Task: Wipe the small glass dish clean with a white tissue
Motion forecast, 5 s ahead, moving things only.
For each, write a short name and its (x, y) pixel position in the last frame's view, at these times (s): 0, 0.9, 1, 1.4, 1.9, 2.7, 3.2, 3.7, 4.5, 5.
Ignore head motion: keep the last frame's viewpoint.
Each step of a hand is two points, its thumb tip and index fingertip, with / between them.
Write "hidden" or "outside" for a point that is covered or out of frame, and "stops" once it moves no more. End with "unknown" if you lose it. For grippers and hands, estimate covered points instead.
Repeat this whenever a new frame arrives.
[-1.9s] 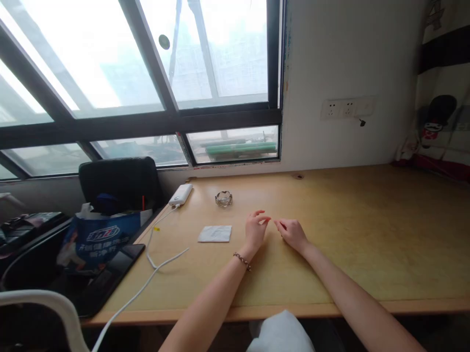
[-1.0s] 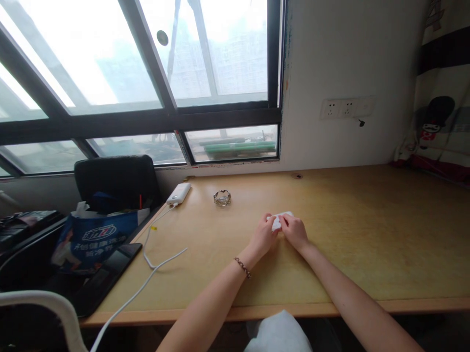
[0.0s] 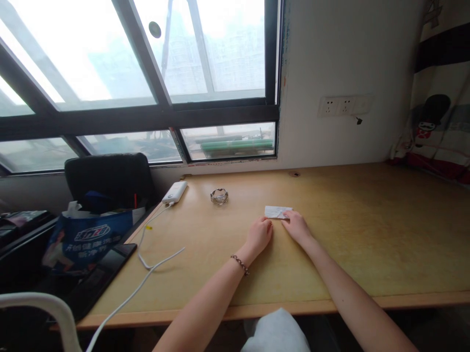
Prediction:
white tissue: (278, 212) (272, 211) (270, 218) (272, 223) (277, 218) (278, 215) (278, 219) (282, 226) stops
small glass dish: (219, 197) (219, 197) (219, 197) (219, 197) (219, 196) (268, 207) (276, 209) (271, 217) stops
left hand: (272, 226)/(274, 229) (266, 212)/(268, 210) (267, 213)/(268, 211) (268, 216)/(267, 222) (225, 201)/(222, 197) (269, 221)/(273, 215) (272, 226)/(279, 220) (280, 231)/(267, 206) (261, 212)/(270, 211) (264, 213)/(275, 216)
right hand: (284, 219)/(281, 215) (288, 209)/(283, 208) (287, 208)/(280, 210) (276, 219)/(274, 218) (282, 213)/(281, 210) (281, 212)/(283, 209) (278, 215)/(275, 217) stops

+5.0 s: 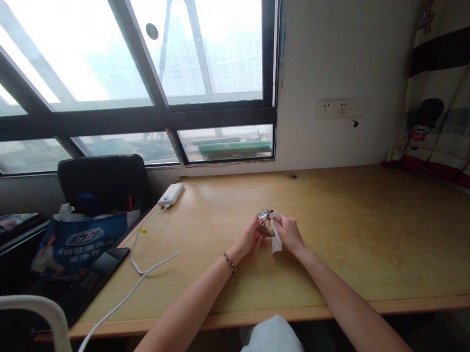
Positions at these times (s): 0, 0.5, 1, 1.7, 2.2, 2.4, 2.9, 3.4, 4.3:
white tissue: (276, 233) (275, 234) (276, 231) (275, 233) (277, 232) (274, 224) (277, 231) (273, 219) (278, 217)
small glass dish: (267, 223) (262, 218) (264, 224) (266, 219) (268, 231) (270, 235) (269, 221) (272, 227) (273, 222)
left hand: (260, 216)/(271, 220) (272, 228)/(262, 206) (260, 217)/(269, 220) (270, 225)/(271, 223) (264, 223)/(269, 234) (268, 225)/(270, 238) (274, 234)/(271, 228) (274, 233)/(274, 224) (274, 232)/(271, 222)
right hand: (274, 218)/(271, 222) (272, 219)/(271, 229) (274, 218)/(275, 226) (275, 221)/(274, 231) (274, 222)/(272, 222) (272, 224)/(270, 224) (276, 215)/(275, 224) (278, 221)/(272, 215) (283, 217)/(277, 209)

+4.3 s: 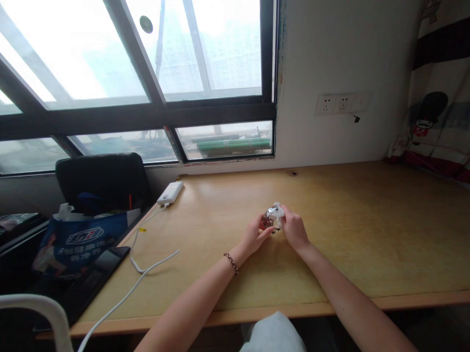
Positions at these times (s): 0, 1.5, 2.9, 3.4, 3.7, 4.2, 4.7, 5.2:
white tissue: (278, 214) (272, 220) (275, 215) (277, 223) (278, 213) (276, 226) (276, 215) (276, 224)
right hand: (283, 215)/(277, 207) (278, 221)/(271, 211) (277, 216)/(275, 213) (278, 215)/(278, 220) (281, 216)/(279, 210) (276, 214)/(275, 222) (281, 217)/(276, 209) (276, 215)/(276, 224)

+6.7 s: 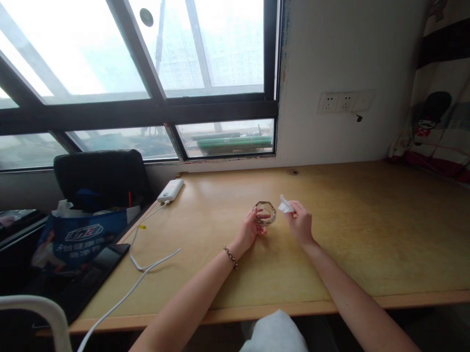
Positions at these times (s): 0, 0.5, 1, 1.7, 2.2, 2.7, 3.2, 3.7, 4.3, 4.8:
white tissue: (285, 205) (265, 221) (266, 215) (266, 220) (264, 212) (275, 212) (268, 215) (267, 219) (268, 215) (264, 213)
small glass dish: (265, 213) (265, 213) (265, 214) (267, 220) (266, 212) (269, 206) (265, 206) (269, 210) (273, 207) (269, 210)
left hand: (256, 209)/(264, 211) (263, 213)/(264, 208) (262, 214)/(263, 209) (262, 214)/(268, 216) (269, 222)/(261, 205) (272, 221)/(259, 200) (259, 213)/(265, 211) (261, 213)/(269, 214) (269, 223)/(271, 211) (261, 214)/(264, 211)
right hand: (286, 207)/(282, 207) (261, 229)/(261, 222) (265, 222)/(263, 224) (268, 221)/(266, 229) (272, 213)/(264, 217) (282, 207)/(278, 202) (277, 212)/(269, 208) (281, 206)/(268, 210) (282, 207)/(271, 207) (278, 210)/(268, 213)

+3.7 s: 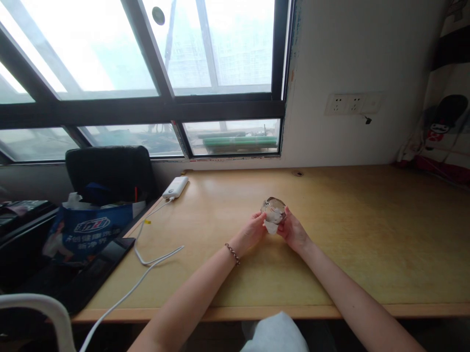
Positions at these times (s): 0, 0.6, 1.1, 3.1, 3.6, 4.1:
white tissue: (272, 220) (273, 216) (269, 213) (269, 229) (270, 216) (273, 219)
left hand: (266, 213)/(274, 214) (273, 224)/(276, 212) (266, 214)/(269, 212) (269, 213)/(277, 217) (269, 218)/(273, 216) (272, 220)/(276, 223)

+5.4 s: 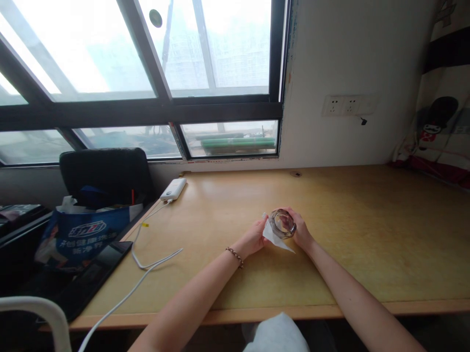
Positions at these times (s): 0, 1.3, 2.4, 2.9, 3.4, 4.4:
white tissue: (274, 235) (273, 228) (283, 214) (278, 231) (278, 228) (275, 223)
right hand: (288, 209)/(280, 211) (291, 207)/(290, 214) (295, 205)/(287, 215) (295, 207)/(292, 215) (284, 215)/(280, 218) (283, 216)/(279, 215)

